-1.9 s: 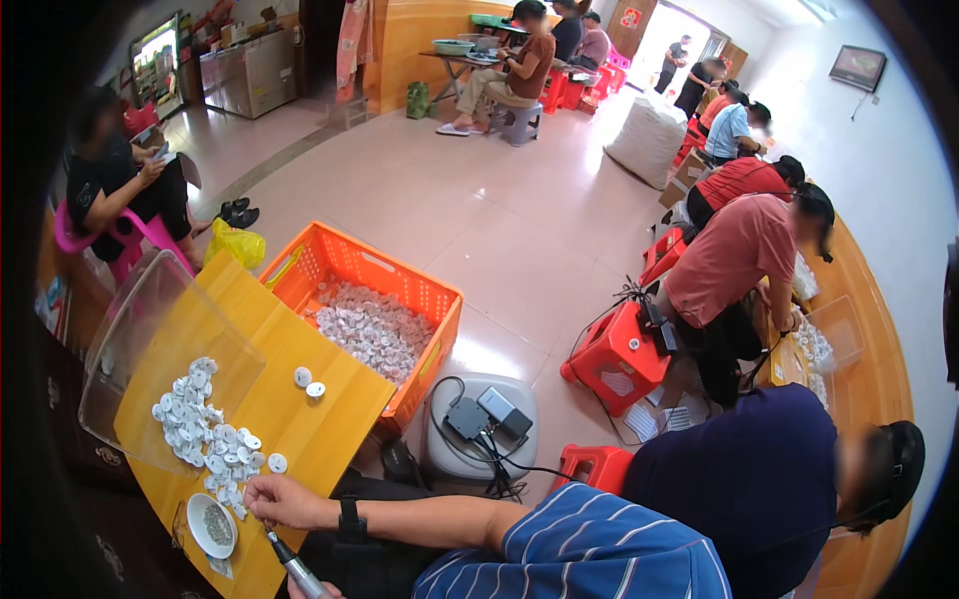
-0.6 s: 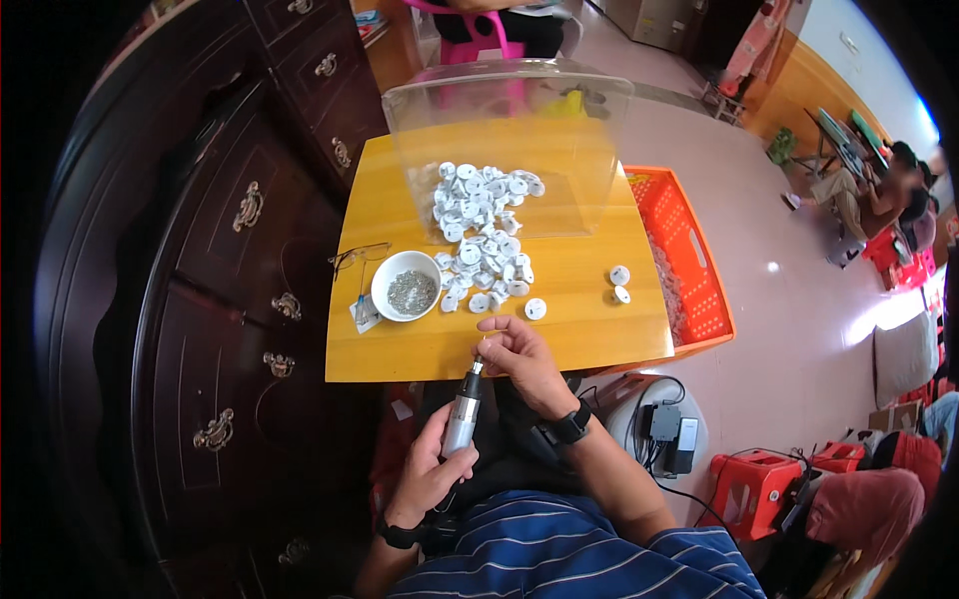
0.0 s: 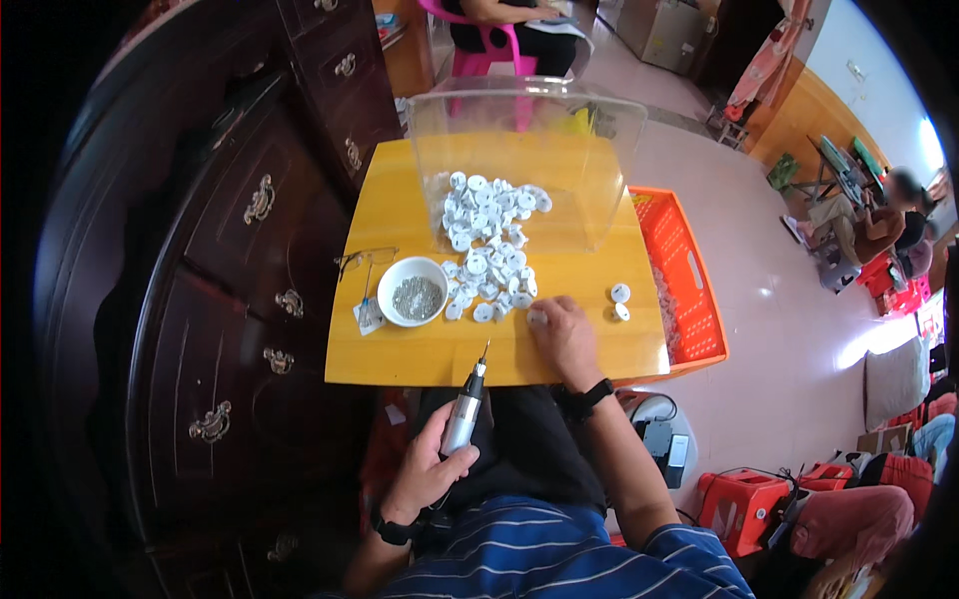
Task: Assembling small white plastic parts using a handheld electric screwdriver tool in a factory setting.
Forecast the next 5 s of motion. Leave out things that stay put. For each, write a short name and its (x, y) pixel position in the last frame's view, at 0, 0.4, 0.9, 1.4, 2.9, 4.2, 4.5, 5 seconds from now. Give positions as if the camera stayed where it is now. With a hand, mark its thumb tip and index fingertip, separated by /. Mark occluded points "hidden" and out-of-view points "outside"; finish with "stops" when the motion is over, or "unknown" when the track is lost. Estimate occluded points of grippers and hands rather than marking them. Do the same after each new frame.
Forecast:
silver electric screwdriver: (463, 418) (472, 416) (479, 412) (480, 411) (480, 413) (458, 427) (452, 419) (366, 449)
round white plastic part: (536, 317) (524, 336) (516, 341) (513, 344) (523, 339) (600, 303) stops
left hand: (475, 449)/(465, 404) (484, 450)/(475, 405) (490, 446)/(481, 399) (491, 445)/(482, 399) (489, 446)/(486, 404) (467, 458)/(459, 414) (461, 465)/(449, 423) (387, 476)/(365, 438)
right hand: (536, 321)/(537, 304) (518, 339)/(518, 326) (511, 342)/(510, 330) (508, 344)/(506, 332) (520, 341)/(518, 329) outside (408, 570)/(396, 573) (422, 294)/(427, 288)

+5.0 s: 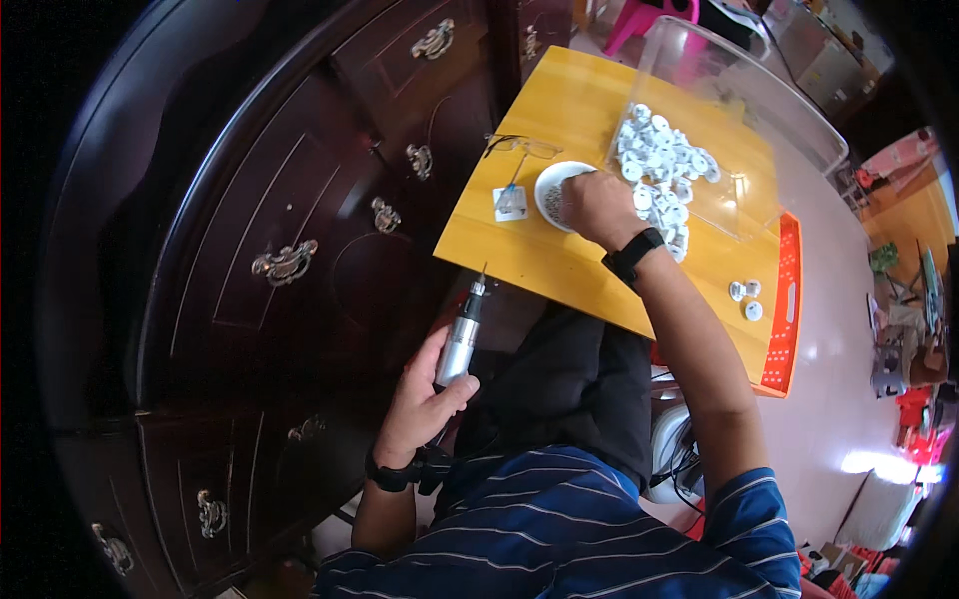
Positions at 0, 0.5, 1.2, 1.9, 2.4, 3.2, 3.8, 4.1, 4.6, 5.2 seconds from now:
silver electric screwdriver: (460, 343) (433, 404) (457, 426) (504, 354) hidden hidden (483, 362) (463, 367) (524, 334) hidden
left hand: (474, 382)/(461, 330) (447, 428)/(431, 394) (465, 444)/(451, 416) (507, 367)/(501, 349) (521, 341)/(516, 333) (531, 337)/(529, 326) (494, 379)/(481, 357) (473, 387)/(456, 358) (524, 350)/(521, 328) (536, 336)/(531, 327)
right hand: (571, 203)/(576, 200) (572, 204)/(580, 201) (577, 206)/(582, 204) (579, 191)/(577, 187) (707, 264)/(707, 262) (699, 295)/(700, 289) (697, 284)/(698, 281) (689, 283)/(692, 278) (698, 292)/(698, 288) (704, 298)/(702, 294)

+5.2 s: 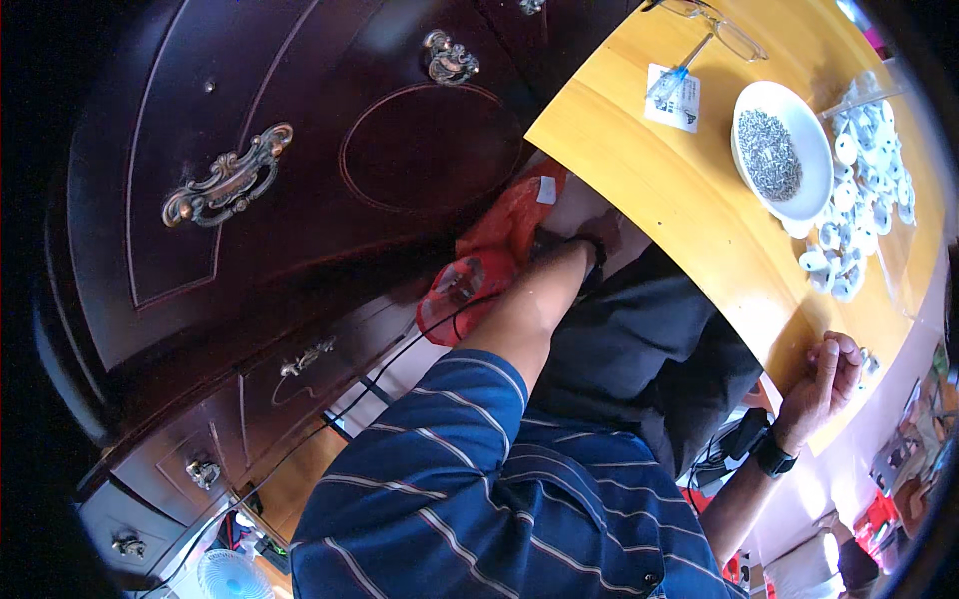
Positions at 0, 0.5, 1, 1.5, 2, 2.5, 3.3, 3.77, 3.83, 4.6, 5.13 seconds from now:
silver electric screwdriver: hidden hidden hidden (534, 248) (501, 379) (682, 306) (707, 285) (740, 336) (741, 339) (690, 391) (698, 383)
left hand: (615, 231)/(612, 217) (613, 225)/(605, 213) (601, 236)/(600, 213) (536, 283)/(528, 233) (486, 427)/(489, 356) (631, 398)/(665, 274) (663, 360)/(696, 246) (688, 401)/(739, 307) (691, 404)/(741, 311) (642, 444)/(695, 378) (654, 433)/(703, 372)
right hand: (832, 344)/(833, 339) (832, 342)/(834, 338) (832, 340)/(835, 335) (827, 323)/(830, 319) (815, 298)/(816, 293) (831, 313)/(826, 310) (801, 286)/(816, 273) (849, 265)/(834, 230) (846, 265)/(832, 237) (824, 302)/(821, 285) (820, 334)/(818, 321)

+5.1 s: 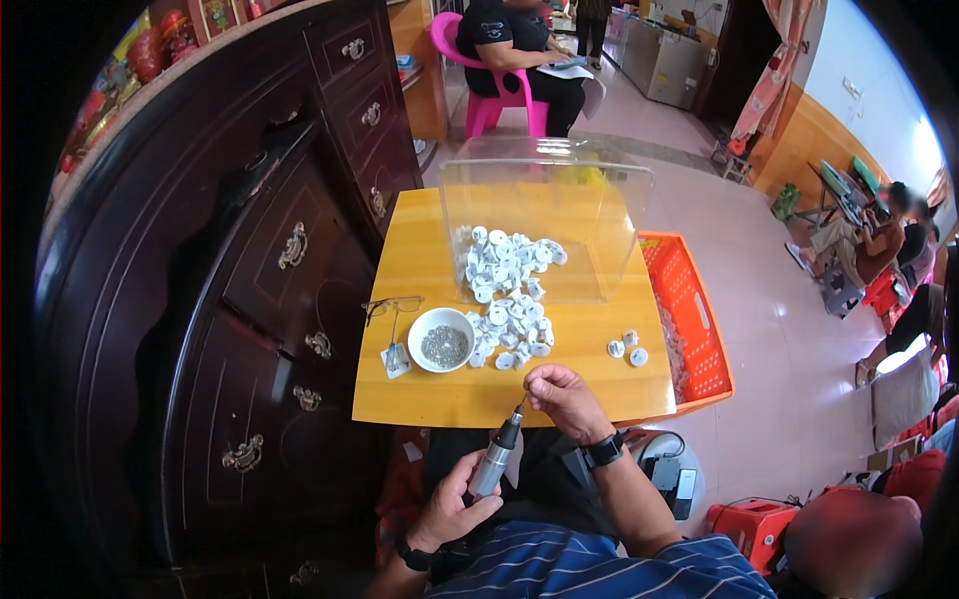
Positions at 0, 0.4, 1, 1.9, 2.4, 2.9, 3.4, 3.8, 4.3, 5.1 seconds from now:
silver electric screwdriver: (494, 460) (496, 460) (490, 457) (501, 464) (490, 458) (490, 457) (488, 451) (496, 452) (511, 446) (519, 445)
round white plastic part: (539, 349) (539, 349) (539, 349) (539, 349) (540, 349) (542, 344) (543, 350) (550, 347) (564, 368) (571, 375)
left hand: (499, 499)/(494, 454) (497, 493)/(494, 453) (489, 488)/(488, 455) (503, 494)/(508, 463) (500, 491)/(497, 455) (498, 489)/(496, 455) (498, 484)/(494, 453) (503, 482)/(500, 452) (515, 478)/(514, 443) (525, 475)/(521, 438)
right hand: (536, 380)/(531, 377) (529, 390)/(524, 383) (525, 397)/(520, 393) (532, 403)/(523, 390) (546, 365)/(545, 344) (540, 350)/(541, 338) (539, 358)/(542, 348) (544, 355)/(546, 343) (552, 369)/(548, 367) (568, 372)/(558, 362)

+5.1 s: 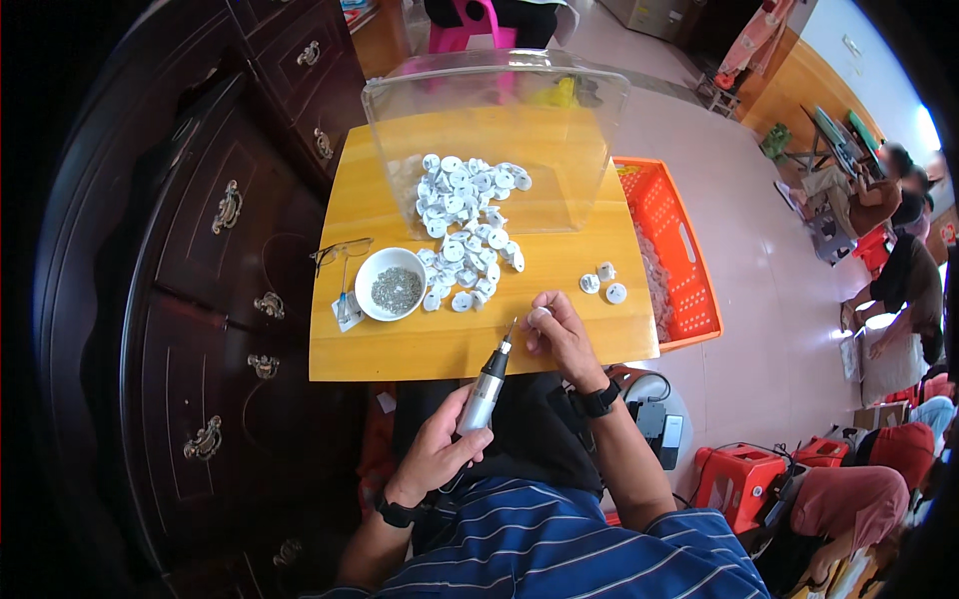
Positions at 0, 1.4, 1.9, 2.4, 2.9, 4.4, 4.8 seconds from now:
silver electric screwdriver: (482, 398) (497, 388) (497, 387) (494, 388) (493, 388) (472, 415) (443, 420)
round white plastic part: (539, 314) (533, 320) (533, 322) (532, 323) (531, 324) (601, 300) (601, 300)
left hand: (489, 433)/(485, 389) (506, 419)/(501, 385) (503, 417)/(501, 386) (502, 416)/(502, 387) (500, 415)/(500, 387) (476, 449)/(479, 414) (449, 452)/(450, 417)
right hand: (536, 311)/(525, 300) (529, 318)/(522, 313) (529, 322)/(521, 315) (528, 323)/(519, 316) (527, 324)/(518, 317) (540, 311)/(546, 303) (503, 317)/(513, 315)

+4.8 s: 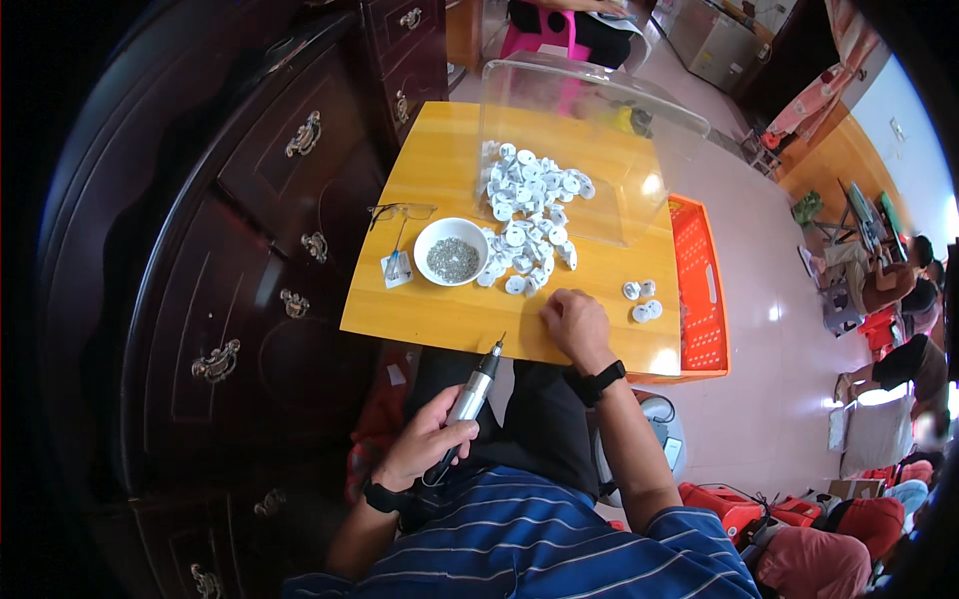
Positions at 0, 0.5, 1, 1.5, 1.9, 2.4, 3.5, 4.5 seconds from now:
silver electric screwdriver: (474, 394) (473, 392) (476, 392) (480, 393) (483, 394) (487, 396) hidden (504, 389)
right hand: (544, 310)/(554, 310) (560, 300)/(564, 301) (552, 311)/(563, 312) (567, 304)/(569, 304) (558, 311)/(564, 308) (563, 308)/(570, 308) (548, 317)/(547, 311) (549, 319)/(549, 315)

